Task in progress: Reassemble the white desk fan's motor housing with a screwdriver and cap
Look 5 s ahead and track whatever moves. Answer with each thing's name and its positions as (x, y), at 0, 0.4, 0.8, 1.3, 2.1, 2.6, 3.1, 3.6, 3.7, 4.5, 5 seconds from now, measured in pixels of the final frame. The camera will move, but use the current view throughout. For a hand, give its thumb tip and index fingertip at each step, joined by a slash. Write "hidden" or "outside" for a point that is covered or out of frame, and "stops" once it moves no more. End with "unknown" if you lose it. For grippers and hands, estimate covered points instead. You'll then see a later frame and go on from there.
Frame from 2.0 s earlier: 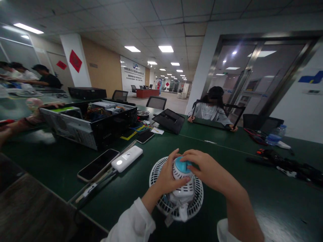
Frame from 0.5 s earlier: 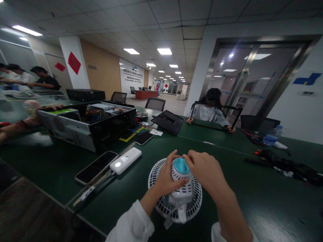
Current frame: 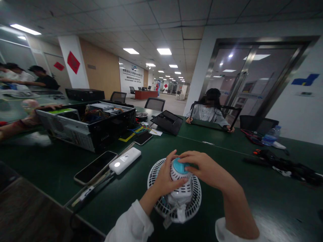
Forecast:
white desk fan: (176, 192) (176, 191) (175, 191) (176, 191) (177, 191) (176, 190) (177, 191) (176, 191) (176, 190) (176, 188) (194, 198)
round light blue cap: (180, 166) (180, 166) (179, 166) (177, 166) (180, 167) (179, 166) (178, 165) (175, 166) (176, 166) (174, 164) (224, 189)
left hand: (187, 180)/(175, 152) (187, 180)/(176, 152) (187, 180)/(176, 151) (187, 179)/(175, 151) (187, 179)/(175, 151) (186, 180)/(175, 151) (187, 179)/(175, 151) (187, 181)/(175, 151) (187, 180)/(175, 151) (162, 165)/(157, 168) (178, 173)/(169, 168)
right hand: (186, 167)/(175, 163) (180, 169)/(178, 167) (181, 170)/(177, 165) (181, 156)/(179, 156) (180, 162)/(181, 163) (186, 165)/(176, 164) (180, 159)/(178, 157) (186, 166)/(178, 164) (183, 166)/(179, 165) (180, 157)/(180, 160) (216, 174)/(217, 174)

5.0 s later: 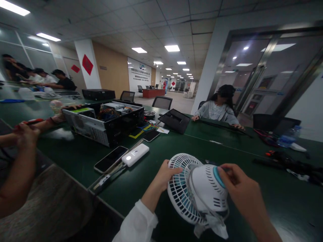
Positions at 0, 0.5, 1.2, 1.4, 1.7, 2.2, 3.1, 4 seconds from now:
white desk fan: (198, 191) (279, 207) (311, 191) (301, 185) (216, 176) (190, 183) stops
round light blue cap: (219, 177) outside outside outside outside (296, 209) (236, 194) (236, 194)
left hand: (183, 168)/(175, 164) (274, 185)/(265, 170) (309, 185)/(301, 170) (284, 173)/(273, 158) (201, 162)/(192, 155) (175, 168)/(169, 159) (203, 173)/(196, 153) (203, 179)/(198, 157)
right hand: (220, 170)/(221, 171) (308, 229)/(304, 227) outside outside outside (274, 195)/(278, 193) (295, 217)/(285, 211) (205, 165)/(201, 169)

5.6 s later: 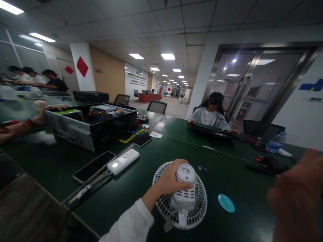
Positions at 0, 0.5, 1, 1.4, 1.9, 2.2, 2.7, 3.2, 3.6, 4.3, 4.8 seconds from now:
small purple-handled screwdriver: (199, 167) (199, 167) (199, 167) (198, 168) (197, 168) (196, 168) (198, 167) (197, 167) (203, 157) (209, 162) (196, 162)

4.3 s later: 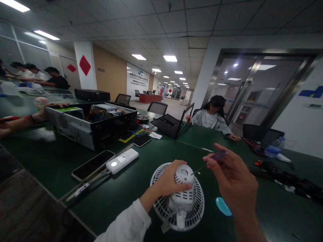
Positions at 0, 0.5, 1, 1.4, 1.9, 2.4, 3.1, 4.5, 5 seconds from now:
small purple-handled screwdriver: (208, 163) (195, 163) (193, 163) (194, 163) (193, 166) (194, 160) (193, 162) (194, 162) (195, 164)
right hand: (208, 160)/(213, 146) (196, 160)/(199, 144) (193, 159)/(194, 145) (194, 159)/(194, 143) (192, 160)/(190, 150) (197, 150)/(194, 142) (197, 153)/(192, 143) (196, 152)/(194, 141) (195, 156)/(191, 144)

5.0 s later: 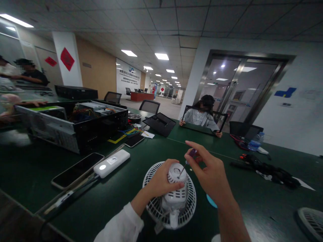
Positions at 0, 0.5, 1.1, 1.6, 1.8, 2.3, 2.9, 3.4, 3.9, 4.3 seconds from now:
white desk fan: (172, 194) (171, 193) (171, 193) (171, 194) (171, 194) (171, 194) (171, 194) (170, 192) (165, 186) (158, 183)
small purple-handled screwdriver: (187, 163) (185, 162) (189, 162) (189, 160) (190, 159) (187, 161) (187, 162) (188, 161) (176, 156) (167, 153)
left hand: (184, 186)/(180, 163) (184, 185)/(180, 163) (183, 185)/(179, 163) (184, 186)/(180, 163) (184, 186)/(180, 163) (184, 187)/(179, 163) (184, 188)/(179, 162) (182, 185)/(178, 162) (173, 180)/(172, 159) (168, 182)/(166, 157)
right hand: (186, 154)/(183, 143) (187, 151)/(184, 141) (189, 151)/(187, 144) (193, 149)/(190, 142) (192, 150)/(190, 142) (189, 150)/(190, 143) (190, 151)/(187, 144) (191, 153)/(191, 148) (182, 152)/(177, 140) (172, 152)/(170, 141)

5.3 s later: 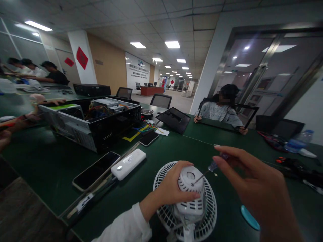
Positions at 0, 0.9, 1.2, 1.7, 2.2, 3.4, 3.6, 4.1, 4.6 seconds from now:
right hand: (217, 158)/(213, 150) (211, 155)/(206, 148) (210, 157)/(206, 149) (212, 157)/(209, 137) (211, 161)/(203, 144) (211, 157)/(207, 141) (209, 159)/(205, 144) (210, 155)/(208, 144) (212, 157)/(207, 138)

